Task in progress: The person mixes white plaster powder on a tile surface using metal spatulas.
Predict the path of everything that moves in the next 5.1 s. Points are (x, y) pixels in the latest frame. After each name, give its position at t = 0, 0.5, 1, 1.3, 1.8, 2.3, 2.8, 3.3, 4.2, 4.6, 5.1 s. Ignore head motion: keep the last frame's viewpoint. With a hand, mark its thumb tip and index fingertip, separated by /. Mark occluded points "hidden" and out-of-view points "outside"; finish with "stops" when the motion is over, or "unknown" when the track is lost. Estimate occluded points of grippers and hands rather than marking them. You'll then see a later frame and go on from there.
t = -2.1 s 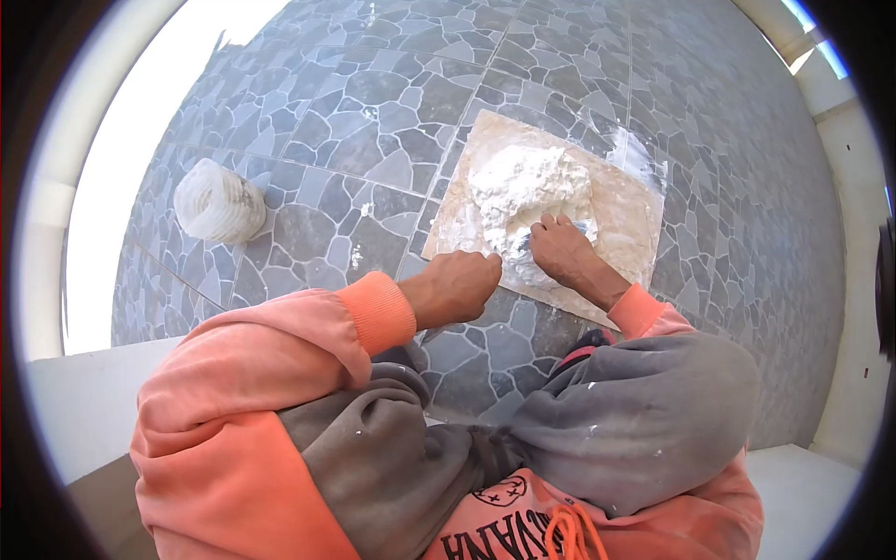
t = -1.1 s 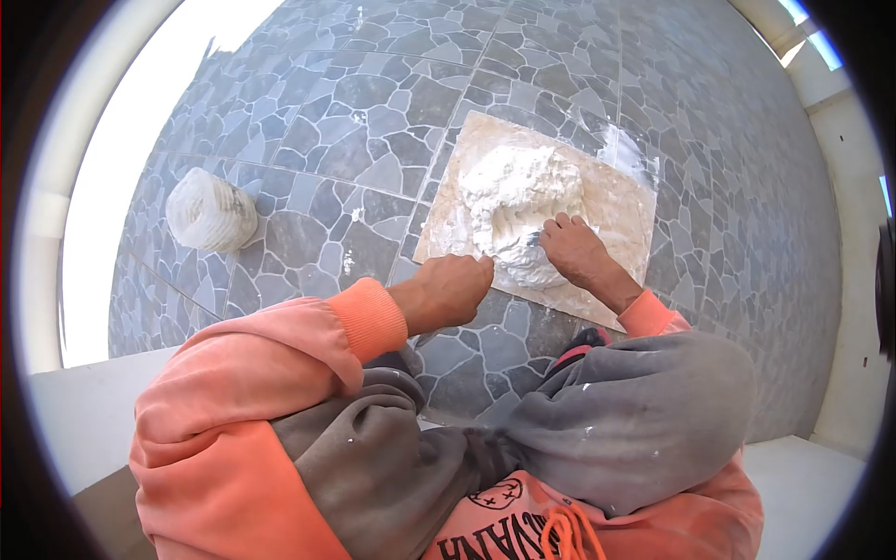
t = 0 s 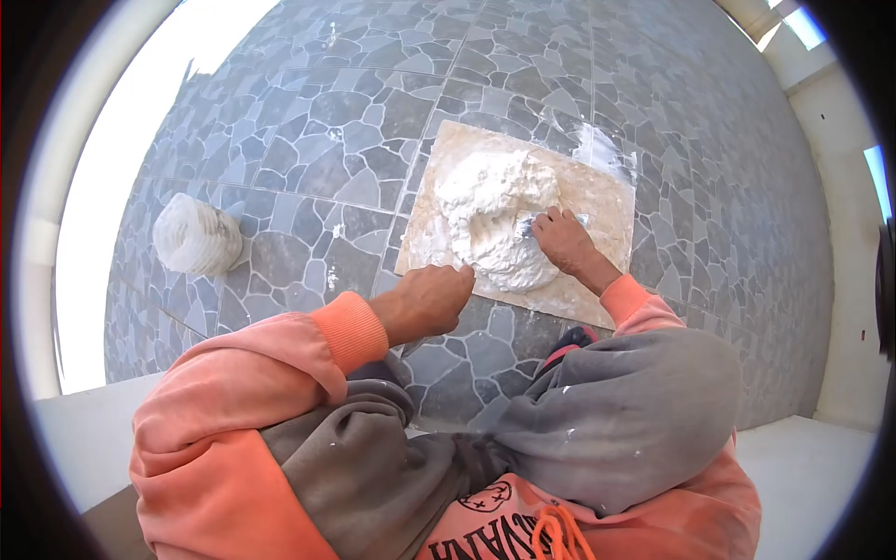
small metal spatula blade: (546, 224) (546, 228) (532, 236) (533, 227) (537, 238) (556, 220) (551, 228) (563, 219) (568, 209) (570, 196) (574, 219)
wide rectangular metal spatula blade: (410, 349) (409, 348) (414, 347) (413, 347) (410, 347) hidden hidden hidden (390, 230) (377, 257) (358, 334)
left hand: (451, 300)/(453, 285) (440, 304)/(448, 287) (450, 299)/(454, 283) (445, 305)/(454, 286) (445, 301)/(450, 285) (447, 303)/(455, 286) (444, 304)/(451, 283) (446, 302)/(454, 285) (395, 216)/(400, 191) (385, 242)/(380, 214) (349, 334)/(336, 301)
right hand: (546, 243)/(546, 241) (553, 241)/(552, 239) (538, 248)/(538, 245) (531, 243)/(532, 240) (547, 250)/(547, 248) (567, 235)/(565, 232) (564, 241)/(558, 236) (576, 233)/(571, 228) (582, 222)/(576, 212) (587, 211)/(578, 196) (586, 230)/(581, 222)

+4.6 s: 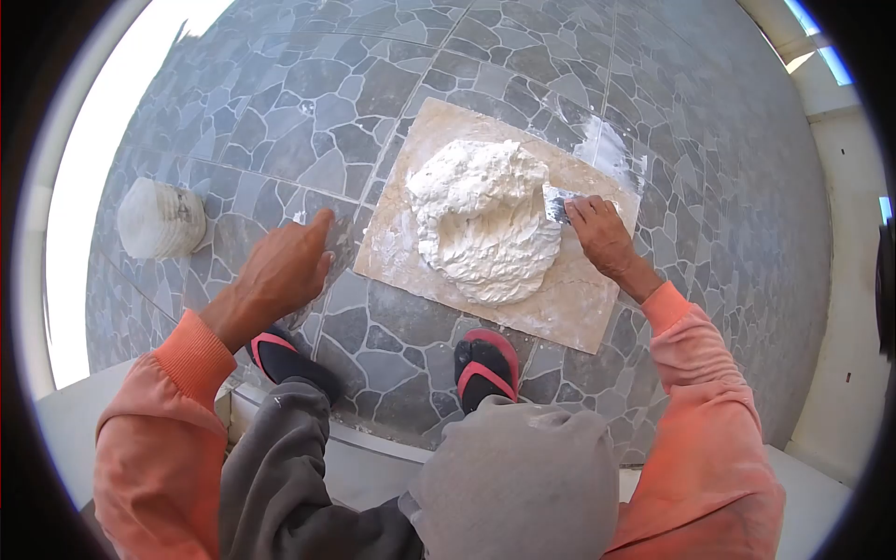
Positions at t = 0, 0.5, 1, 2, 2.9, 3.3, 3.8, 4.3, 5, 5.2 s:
small metal spatula blade: (563, 204) (565, 230) (565, 201) (532, 223) (514, 223) (505, 231) (516, 232) (501, 240) (510, 239) (502, 233)
wide rectangular metal spatula blade: (315, 273) (293, 359) (288, 357) (256, 379) stops
left hand: (324, 256)/(322, 221) (283, 359)/(269, 323) (282, 356)/(266, 322) (248, 369)/(231, 336) stops
right hand: (580, 226)/(572, 206) (576, 244)/(572, 235) (579, 228)/(575, 220) (546, 243)/(546, 237) (532, 242)/(531, 235) (520, 245)/(521, 241) (534, 241)/(534, 236) (517, 244)/(518, 239) (525, 249)/(524, 244) (518, 244)/(516, 238)

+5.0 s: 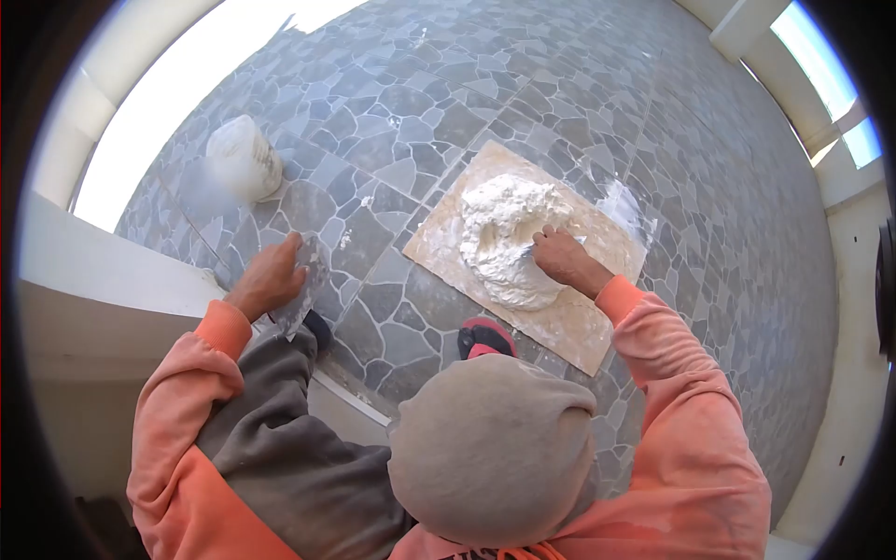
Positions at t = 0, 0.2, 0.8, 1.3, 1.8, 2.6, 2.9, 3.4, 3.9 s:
small metal spatula blade: (536, 248) (531, 243) (525, 230) (528, 247) (527, 242) (530, 238) (547, 237) (563, 239) (577, 236)
right hand: (547, 256)/(546, 255) (542, 254)/(540, 251) (533, 254)/(534, 250) (535, 256)/(535, 253) (538, 252)/(538, 250) (543, 244)/(544, 245) (557, 247)/(556, 246) (572, 248)/(572, 249) (589, 246)/(587, 245)

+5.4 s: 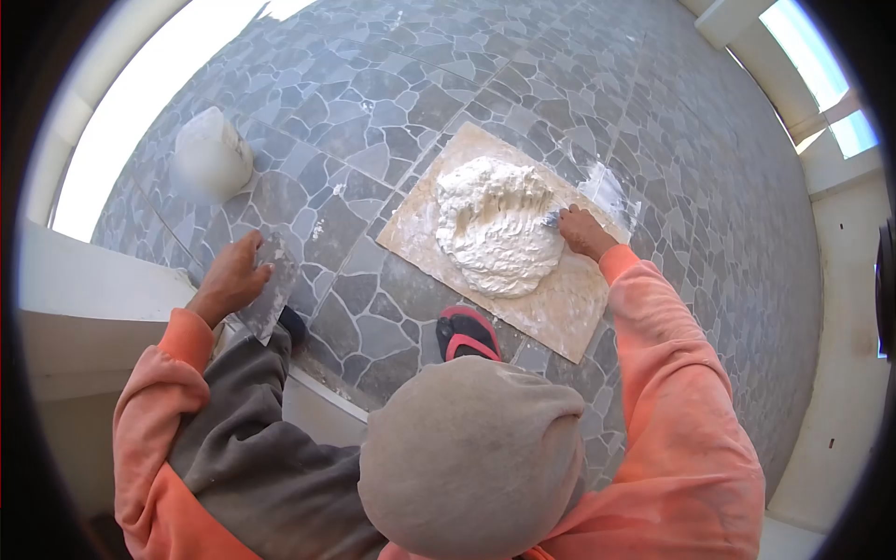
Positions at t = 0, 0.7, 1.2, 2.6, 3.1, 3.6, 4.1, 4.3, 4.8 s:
small metal spatula blade: (556, 218) (548, 221) (553, 194) (553, 193) (552, 206) (542, 198) (542, 223) (541, 205) (545, 219)
right hand: (568, 230)/(565, 227) (563, 227)/(561, 226) (567, 206)/(564, 204) (574, 199)/(563, 198) (572, 209)/(565, 208) (562, 208)/(554, 203) (560, 229)/(558, 229) (560, 212)/(557, 212) (557, 224)/(554, 224)

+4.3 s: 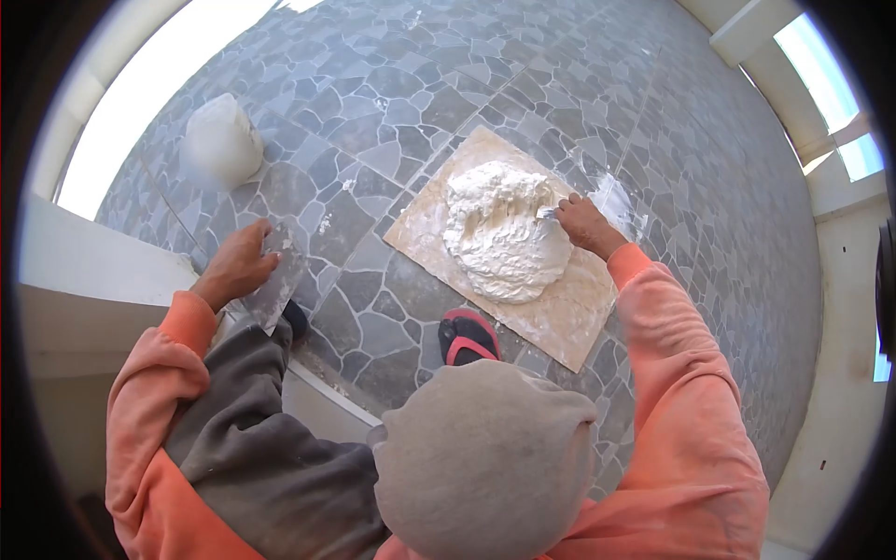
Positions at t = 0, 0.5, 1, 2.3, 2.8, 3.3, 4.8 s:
small metal spatula blade: (550, 213) (553, 227) (544, 207) (559, 198) (551, 214) (560, 185) (552, 212)
right hand: (569, 221)/(565, 221) (565, 233)/(562, 233) (559, 218)/(559, 217) (575, 219)/(571, 216) (567, 220)/(564, 221) (576, 201)/(568, 199) (574, 216)/(567, 216)

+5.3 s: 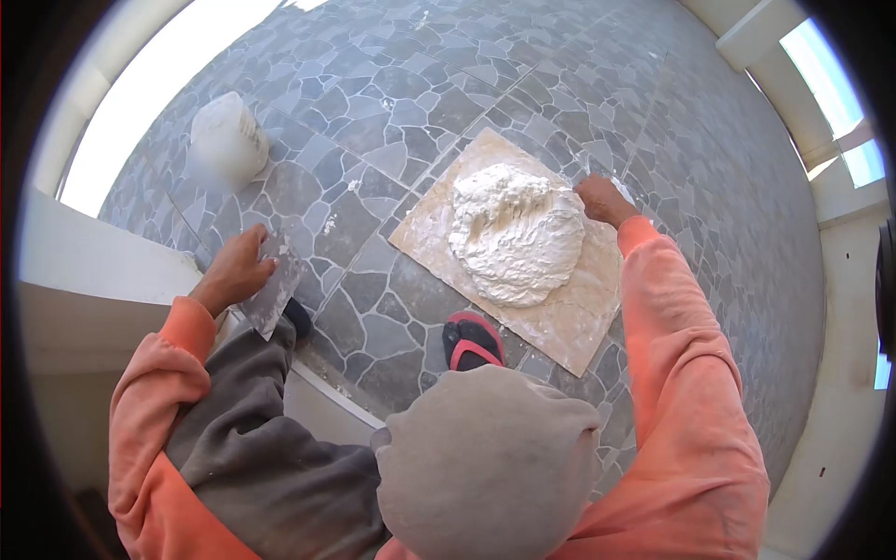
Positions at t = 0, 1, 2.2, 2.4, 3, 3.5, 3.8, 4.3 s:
small metal spatula blade: (575, 190) (563, 204) (552, 222) (564, 211) (560, 220) (571, 194) (563, 201) (546, 225)
right hand: (591, 206)/(584, 202) (578, 212)/(572, 213) (573, 228)/(563, 225) (579, 226)/(576, 227) (583, 222)/(574, 220) (586, 207)/(579, 203) (578, 213)/(568, 210) (562, 235)/(558, 235)

